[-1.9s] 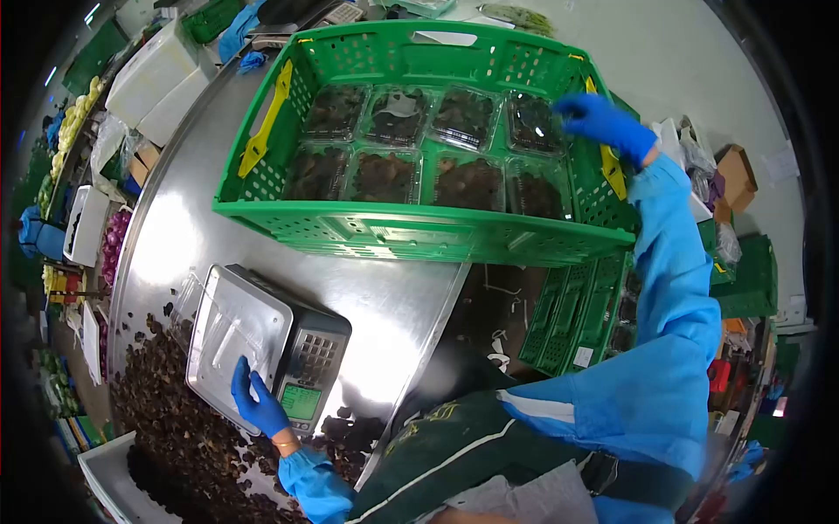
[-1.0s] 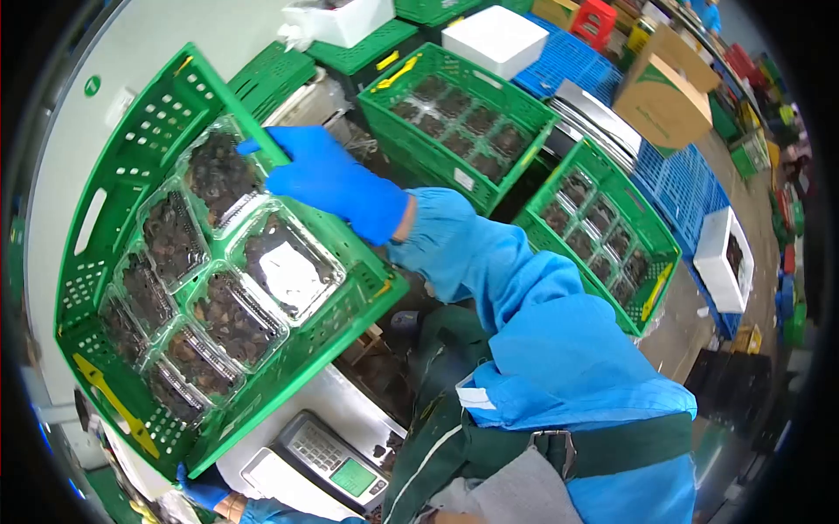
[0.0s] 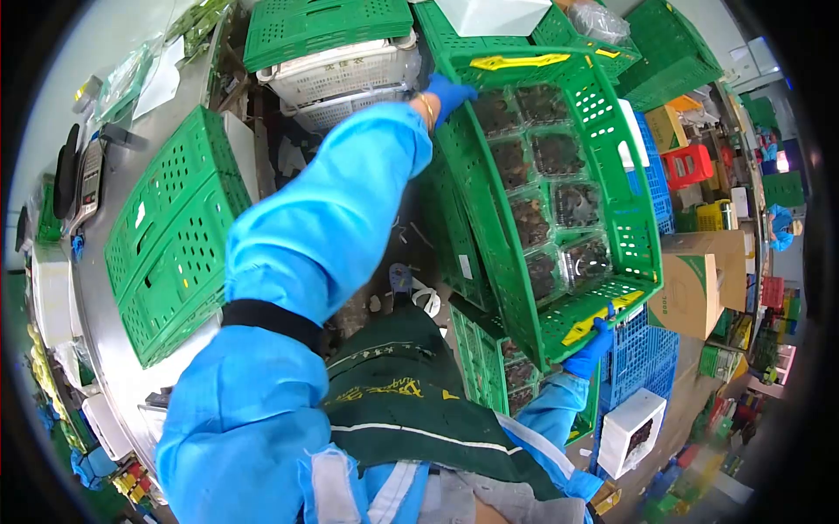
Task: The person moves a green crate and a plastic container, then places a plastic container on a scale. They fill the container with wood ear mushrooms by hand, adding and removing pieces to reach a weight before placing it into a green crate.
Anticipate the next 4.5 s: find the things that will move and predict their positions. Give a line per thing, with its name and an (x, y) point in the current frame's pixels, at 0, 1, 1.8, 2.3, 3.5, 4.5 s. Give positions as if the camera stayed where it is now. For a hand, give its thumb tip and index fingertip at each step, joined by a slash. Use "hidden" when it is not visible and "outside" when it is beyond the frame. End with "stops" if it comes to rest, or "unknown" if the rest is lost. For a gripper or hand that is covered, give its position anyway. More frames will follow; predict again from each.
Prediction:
green crate of packed mushroom boxes: (544, 196) (519, 160) (475, 97) stops
green folding crate with yellow latches: (177, 236) (177, 236) (177, 236) (177, 236) (168, 233) (156, 227)
left hand: (469, 93)/(455, 79) (498, 191)/(454, 151) (489, 194)/(463, 168) (241, 300)/(245, 274) (147, 242)/(151, 246) (142, 248)/(145, 252)
right hand: (596, 322)/(606, 303) (573, 321)/(571, 308) (619, 260)/(640, 258) (144, 239)/(135, 229) (106, 141)/(84, 154) (102, 156)/(92, 161)

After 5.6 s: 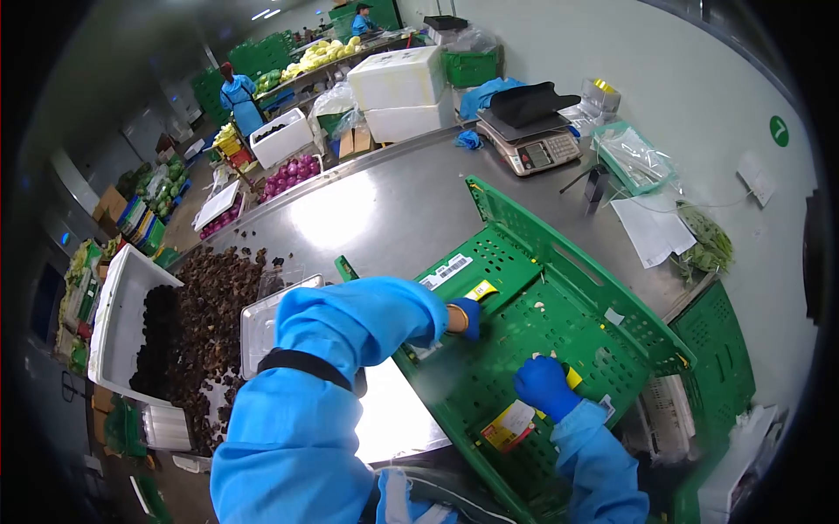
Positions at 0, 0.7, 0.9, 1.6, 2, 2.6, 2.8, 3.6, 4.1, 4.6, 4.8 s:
green folding crate with yellow latches: (531, 341) (534, 348) (501, 341) (421, 347) stops
handful of wood ear mushrooms: hidden hidden hidden hidden (216, 329) (216, 326) (262, 321) (263, 339) stops
left hand: (472, 339)/(468, 321) (403, 222)/(397, 216) (366, 253)/(362, 231) (203, 379)/(200, 370) (219, 349)/(202, 320) (217, 344)/(212, 312) (267, 346)/(265, 309) (242, 377)/(232, 359) (223, 388)/(221, 378) (231, 377)/(224, 360) (232, 347)/(232, 334)
right hand: (522, 374)/(529, 378) (605, 421)/(614, 420) (602, 408)/(598, 395) (197, 349)/(199, 336) (219, 334)/(228, 307) (219, 320)/(224, 311) (259, 322)/(270, 313) (284, 318)/(291, 305) (279, 318)/(283, 306) (259, 306)/(262, 298) (267, 304)/(267, 299)

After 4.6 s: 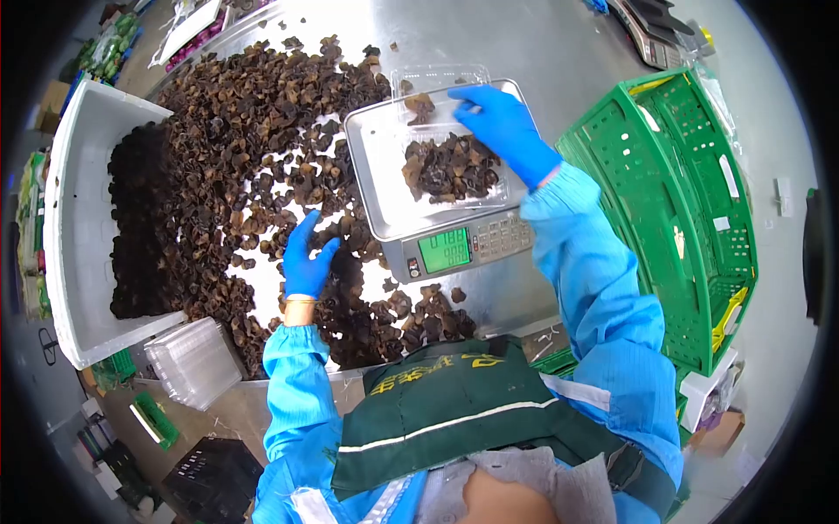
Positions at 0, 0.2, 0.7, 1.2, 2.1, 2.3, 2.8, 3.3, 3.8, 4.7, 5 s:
clear plastic clamshell container: (450, 147) (450, 147) (447, 144) (451, 169) (447, 159) (447, 159) (529, 148) (673, 152) hidden hidden hidden
clear plastic clamshell container: hidden hidden hidden hidden (184, 366) (181, 366) (173, 320) (424, 156) stops
handful of wood ear mushrooms: (450, 168) (450, 168) (450, 168) (451, 167) (446, 157) (446, 157) (513, 151) (672, 153) hidden hidden hidden
handful of wood ear mushrooms: hidden hidden hidden hidden hidden hidden hidden hidden hidden (395, 168) (437, 171)
left hand: (336, 243)/(315, 214) (361, 188)/(351, 162) (377, 95)/(396, 93) (407, 210)/(400, 186) (192, 377)/(181, 372) (192, 380)/(187, 377) (232, 332)/(216, 320) (451, 212)/(457, 190) (315, 319)/(260, 299) (413, 197)/(362, 144) (422, 202)/(409, 143)
right hand: (460, 112)/(456, 97) (412, 108)/(410, 100) (493, 141)/(485, 123) (508, 184)/(499, 187) (557, 191)/(554, 179) (525, 183)/(531, 173) (575, 144)/(570, 142) (694, 148)/(686, 152) (401, 261)/(384, 225) (383, 157)/(390, 139) (472, 142)/(472, 121)

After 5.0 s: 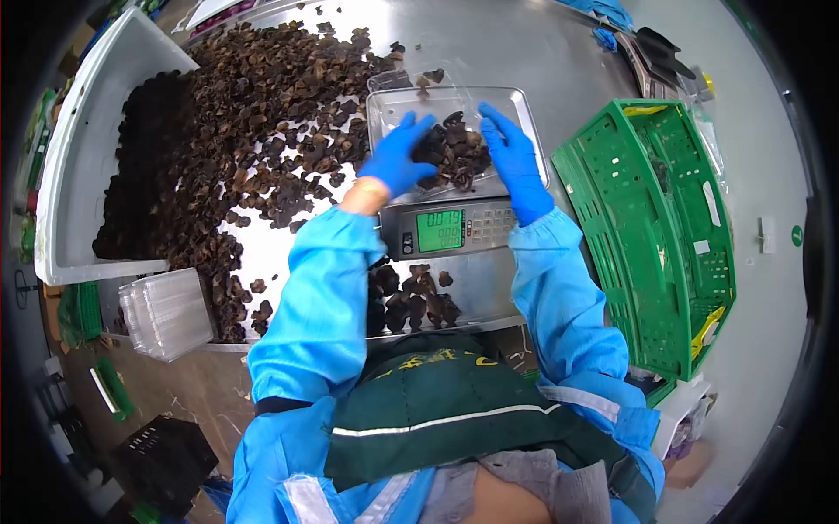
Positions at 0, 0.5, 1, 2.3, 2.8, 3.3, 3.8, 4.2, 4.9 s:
clear plastic clamshell container: (437, 138) (437, 138) (437, 138) (437, 138) (437, 136) (453, 143) (446, 146) (446, 146) (469, 140)
clear plastic clamshell container: hidden hidden hidden hidden hidden hidden hidden (155, 305) (97, 266)
handful of wood ear mushrooms: (448, 153) (448, 153) (448, 153) (448, 153) (448, 153) (448, 153) (445, 144) (445, 145) (467, 142)
left hand: (431, 172)/(429, 117) (328, 235)/(324, 225) (348, 218)/(345, 207) (319, 226)/(316, 215) (375, 111)/(370, 106) (408, 108)/(401, 86) (390, 181)/(376, 158) (158, 312)/(141, 307) (161, 288)/(147, 278)
right hand: (484, 124)/(485, 109) (498, 182)/(501, 155) (480, 146)/(480, 130) (431, 86)/(430, 77) (455, 118)/(447, 107) (529, 146)/(515, 147) (498, 167)/(497, 157) (544, 170)/(543, 161) (510, 141)/(513, 141)

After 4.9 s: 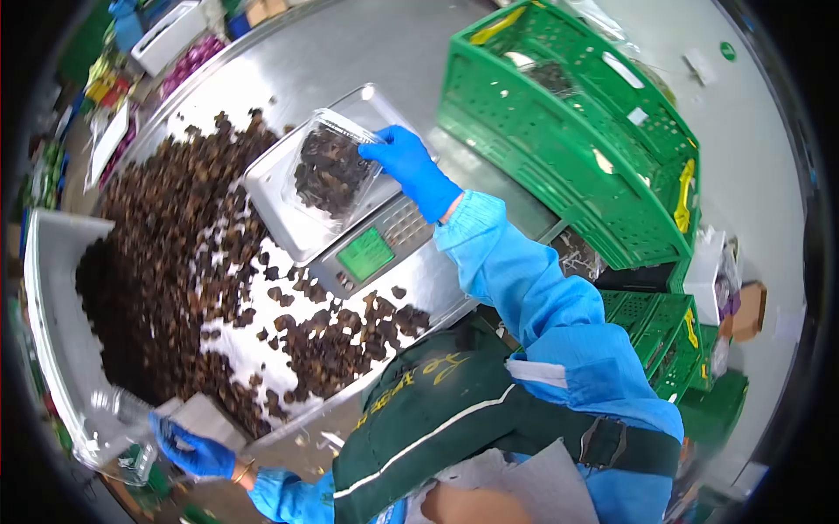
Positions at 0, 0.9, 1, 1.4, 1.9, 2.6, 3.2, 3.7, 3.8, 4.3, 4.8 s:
clear plastic clamshell container: (332, 168) hidden hidden hidden hidden hidden (578, 138) stops
clear plastic clamshell container: (121, 432) (328, 170) stops
handful of wood ear mushrooms: hidden hidden hidden (182, 229) (200, 234) (338, 187) stops
left hand: (171, 425)/(158, 423) (231, 285)/(204, 279) (204, 305)/(178, 308) (184, 261)/(151, 249) (208, 250)/(176, 229) (301, 215)/(289, 165) (245, 289)/(239, 279) (257, 297)/(241, 285) (259, 274)/(242, 258) (305, 210)/(297, 199) (266, 268)/(248, 251)
right hand: (363, 146)/(372, 142) (511, 31)/(499, 25) (358, 64)/(352, 60) (180, 225)/(183, 189) (187, 247)/(180, 222) (350, 175)/(329, 147) (371, 130)/(361, 113) (339, 123)/(345, 101) (336, 121)/(340, 97) (357, 122)/(357, 105) (350, 112)/(349, 96)

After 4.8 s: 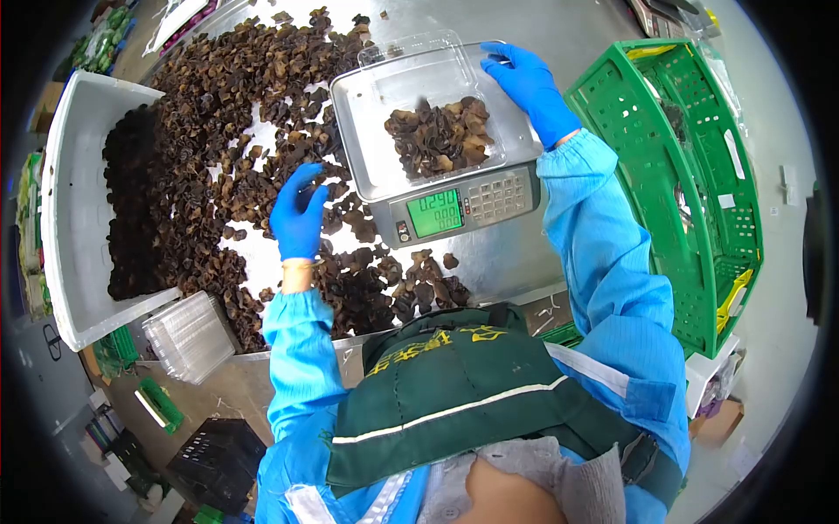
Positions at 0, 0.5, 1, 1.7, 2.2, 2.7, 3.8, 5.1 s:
clear plastic clamshell container: (430, 118) (432, 119) (442, 135) (428, 114) (429, 112) (437, 131) (436, 131) (692, 231)
clear plastic clamshell container: hidden hidden hidden hidden hidden hidden (178, 339) (450, 106)
handful of wood ear mushrooms: (438, 136) (438, 136) (438, 136) (438, 136) (438, 136) (434, 128) (435, 129) (693, 229)
left hand: (329, 193)/(314, 168) (346, 107)/(340, 100) (382, 166)/(371, 139) (347, 130)/(357, 122) (363, 87)/(357, 81) (393, 174)/(380, 151) (192, 359)/(182, 359) (421, 213)/(424, 196)
right hand: (484, 64)/(487, 47) (511, 102)/(511, 87) (515, 133)/(505, 143) (482, 126)/(485, 110) (498, 124)/(500, 112) (510, 135)/(498, 140) (516, 135)/(514, 128) (706, 252)/(704, 252)

